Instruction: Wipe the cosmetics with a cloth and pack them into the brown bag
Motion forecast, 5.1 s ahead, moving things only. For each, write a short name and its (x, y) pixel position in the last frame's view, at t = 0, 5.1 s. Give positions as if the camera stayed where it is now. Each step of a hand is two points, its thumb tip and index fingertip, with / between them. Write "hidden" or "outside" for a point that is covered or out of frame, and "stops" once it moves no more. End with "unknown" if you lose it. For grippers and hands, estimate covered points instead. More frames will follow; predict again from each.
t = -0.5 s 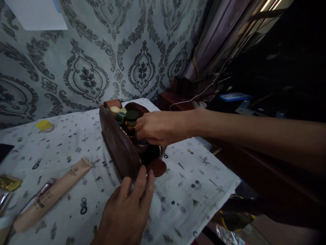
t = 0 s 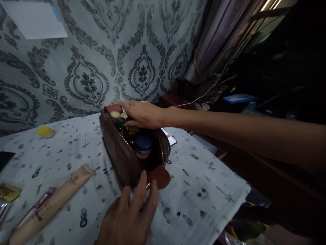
left hand: (138, 199)/(154, 182) outside
right hand: (125, 123)/(117, 105) (114, 221)/(103, 208)

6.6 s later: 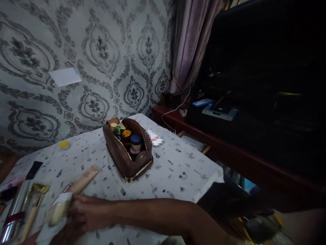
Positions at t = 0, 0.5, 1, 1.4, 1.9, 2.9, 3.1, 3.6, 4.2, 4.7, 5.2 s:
cream cosmetic tube with white cap: (60, 210) (85, 199) (84, 201) (84, 203) (83, 197) (89, 182) (90, 185) (91, 190) (82, 199) (81, 199) (90, 182)
white wiping cloth: hidden (79, 196) (76, 188) (62, 202) (61, 201) (72, 188) (74, 186) (71, 190) (65, 203) (60, 204) (70, 201)
right hand: (74, 205)/(64, 204) (75, 188)/(68, 198) unknown

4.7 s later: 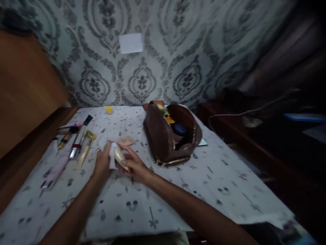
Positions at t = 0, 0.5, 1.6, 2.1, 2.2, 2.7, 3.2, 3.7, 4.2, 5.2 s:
cream cosmetic tube with white cap: (120, 157) (138, 148) (193, 127) (189, 132) (188, 132) (191, 136) (190, 136) (193, 133) (192, 134) (191, 136)
white wiping cloth: (110, 153) (117, 155) (190, 173) (190, 180) (190, 180) (191, 181) (193, 180) (192, 179) (189, 181) (187, 183)
left hand: (113, 142)/(115, 143) (123, 147)/(125, 148) (185, 177)/(190, 155) (186, 179)/(187, 171) (185, 178)/(186, 170) (185, 180)/(186, 172) (185, 175)/(186, 168) (186, 177)/(187, 168) (174, 187)/(180, 156) (170, 185)/(179, 156)
right hand: (122, 162)/(119, 146) (140, 156)/(142, 140) (188, 127)/(187, 118) (185, 136)/(187, 131) (185, 137)/(188, 131) (189, 134)/(193, 131) (191, 138)/(185, 127) (201, 131)/(197, 116) (187, 133)/(195, 123) (192, 132)/(189, 118)

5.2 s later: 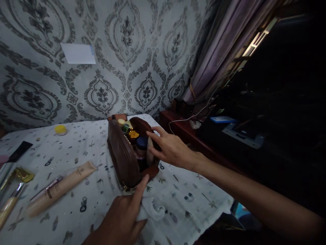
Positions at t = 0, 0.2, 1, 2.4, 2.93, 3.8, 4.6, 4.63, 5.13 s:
cream cosmetic tube with white cap: (150, 151) (150, 151) (150, 151) (150, 146) (147, 147) (149, 146) (151, 137) (150, 136) (147, 141)
white wiping cloth: (153, 208) (152, 208) (151, 206) (146, 211) (146, 206) (145, 219) (146, 210) stops
right hand: (150, 147)/(146, 132) (150, 149)/(147, 132) (153, 151)/(148, 136) (152, 137)/(149, 143) (148, 140)/(142, 142) (151, 136)/(151, 140) (154, 127)/(155, 132) (153, 127)/(154, 131) (148, 131)/(151, 137)

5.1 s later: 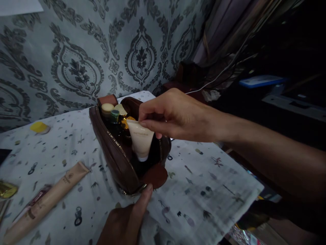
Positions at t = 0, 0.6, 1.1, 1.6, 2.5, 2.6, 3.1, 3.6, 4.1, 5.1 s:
cream cosmetic tube with white cap: (141, 140) (147, 146) (148, 146) (147, 147) (153, 148) (154, 146) (155, 149) (155, 147) (156, 143) (153, 144)
white wiping cloth: (152, 231) (153, 235) (154, 233) (142, 219) (150, 123) (151, 123) (149, 124) (148, 121) (145, 121) (142, 127)
left hand: (153, 232)/(152, 207) (155, 231)/(153, 204) (157, 233)/(155, 206) (129, 180)/(143, 148) (148, 128)/(152, 128) (149, 128)/(153, 128) (150, 135)/(156, 124) (157, 133)/(157, 123) (154, 129)/(156, 119) (146, 147)/(143, 131)
right hand: (141, 123)/(147, 131) (148, 130)/(152, 138) (149, 129)/(154, 138) (148, 128)/(150, 136) (158, 140)/(161, 126) (158, 146)/(161, 129) (157, 137)/(161, 131) (157, 135)/(163, 128) (160, 137)/(163, 129) (156, 135)/(149, 127)

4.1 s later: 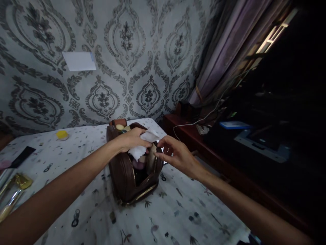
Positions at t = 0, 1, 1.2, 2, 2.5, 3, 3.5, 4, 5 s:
white wiping cloth: (146, 140) (143, 145) (143, 145) (146, 143) (147, 141) (145, 141) (142, 138) (143, 140) (142, 146)
left hand: (152, 147)/(154, 141) (144, 160)/(143, 148) (151, 157)/(141, 150) (147, 155)/(142, 145) (151, 148)/(141, 143) (146, 148)/(141, 142) (139, 143)/(138, 143) (144, 147)/(140, 144) (137, 160)/(137, 150)
right hand: (155, 153)/(158, 148) (153, 152)/(148, 145) (153, 152)/(149, 145) (153, 145)/(153, 134) (154, 148)/(153, 131) (153, 149)/(152, 135) (152, 143)/(153, 143) (152, 143)/(151, 141) (148, 150)/(149, 143)

